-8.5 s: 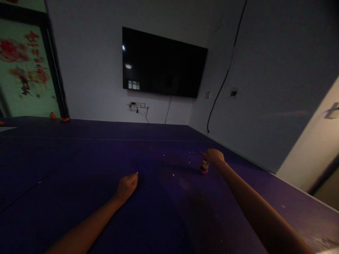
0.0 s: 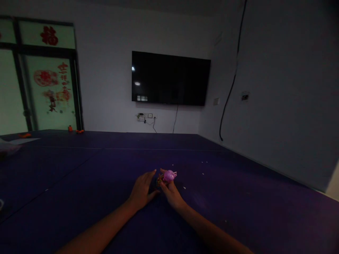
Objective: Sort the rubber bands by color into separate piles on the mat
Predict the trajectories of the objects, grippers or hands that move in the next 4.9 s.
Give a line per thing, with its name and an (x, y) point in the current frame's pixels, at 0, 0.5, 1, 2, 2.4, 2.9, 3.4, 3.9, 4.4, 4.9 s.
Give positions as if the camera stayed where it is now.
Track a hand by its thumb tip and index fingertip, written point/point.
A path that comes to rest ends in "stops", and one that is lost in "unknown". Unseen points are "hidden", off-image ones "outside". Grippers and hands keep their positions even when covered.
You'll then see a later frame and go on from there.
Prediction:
small clear bottle with colorful label: (162, 181) (151, 179) (154, 184) stops
pink bottle cap with loop: (169, 176) (160, 176) (164, 182) stops
left hand: (159, 192)/(156, 173) (148, 185)/(151, 176) (149, 190)/(154, 183) (149, 188)/(155, 183) (148, 190)/(155, 184) (155, 190)/(156, 184) (150, 186)/(154, 181) stops
right hand: (161, 183)/(160, 172) (164, 178)/(165, 172) (161, 182)/(160, 183) (159, 186)/(157, 180) (159, 187)/(157, 182) (161, 191)/(157, 193) (162, 185)/(162, 175) (161, 188)/(159, 177) (159, 193)/(161, 171) (159, 191)/(160, 174)

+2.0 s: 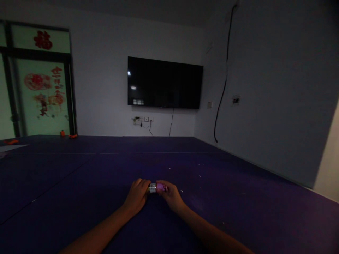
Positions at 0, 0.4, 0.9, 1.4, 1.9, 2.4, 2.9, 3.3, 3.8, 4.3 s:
small clear bottle with colorful label: (151, 188) (150, 188) (149, 188) (150, 187) (151, 188) (150, 187) (150, 187) (150, 186) (142, 179) (137, 177)
pink bottle cap with loop: (160, 188) (159, 188) (159, 187) (159, 187) (160, 188) (160, 187) (160, 187) (160, 187) (175, 177) (180, 179)
left hand: (146, 192)/(152, 187) (145, 195)/(152, 188) (152, 195)/(153, 189) (147, 191)/(151, 185) (146, 193)/(152, 185) (145, 191)/(151, 184) (145, 190)/(150, 185) (145, 190)/(150, 184) (137, 185)/(141, 178) (134, 183)/(136, 175)
right hand: (157, 190)/(154, 184) (157, 191)/(154, 186) (158, 195)/(154, 197) (159, 189)/(159, 179) (159, 192)/(156, 180) (156, 197)/(158, 175) (157, 195)/(157, 178) (157, 195)/(159, 176) (177, 179)/(173, 170) (187, 183)/(186, 172)

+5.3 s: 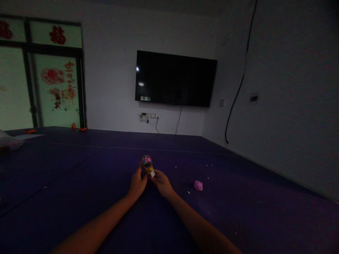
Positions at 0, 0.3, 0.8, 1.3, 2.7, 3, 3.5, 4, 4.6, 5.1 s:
small clear bottle with colorful label: (148, 167) (153, 166) (153, 167) (147, 166) (142, 166) stops
left hand: (146, 174)/(145, 162) (153, 175)/(153, 169) (153, 177)/(153, 170) (150, 172)/(149, 170) (148, 171)/(144, 168) (147, 170)/(145, 169) (148, 170)/(146, 169) (146, 169)/(144, 169) stops
right hand: (150, 177)/(150, 172) (151, 179)/(152, 174) (150, 180)/(151, 176) (152, 177)/(153, 177) (150, 184)/(145, 182) (151, 182)/(150, 183) (154, 173)/(150, 181) (152, 174)/(149, 180) (146, 187)/(147, 173) (149, 185)/(148, 178)

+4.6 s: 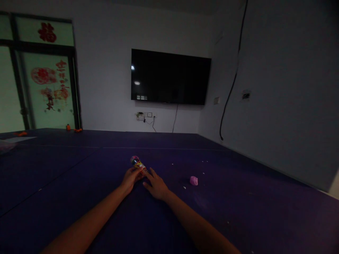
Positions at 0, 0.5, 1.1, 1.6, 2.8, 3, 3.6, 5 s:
right hand: (143, 186)/(143, 172) (146, 183)/(145, 177) (144, 187)/(144, 171) (144, 185)/(144, 173) (154, 182)/(146, 185) (154, 182)/(148, 185) (152, 186)/(145, 170) (153, 180)/(146, 182)

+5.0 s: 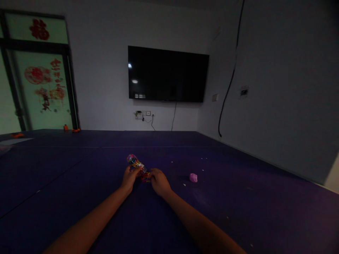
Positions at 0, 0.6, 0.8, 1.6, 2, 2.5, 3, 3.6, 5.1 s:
right hand: (153, 178)/(147, 180) (158, 176)/(153, 176) (156, 177)/(152, 176) (152, 181)/(144, 173) (149, 184)/(144, 168) (149, 184)/(144, 171) (149, 183)/(144, 172) (149, 182)/(145, 175) (153, 180)/(144, 173)

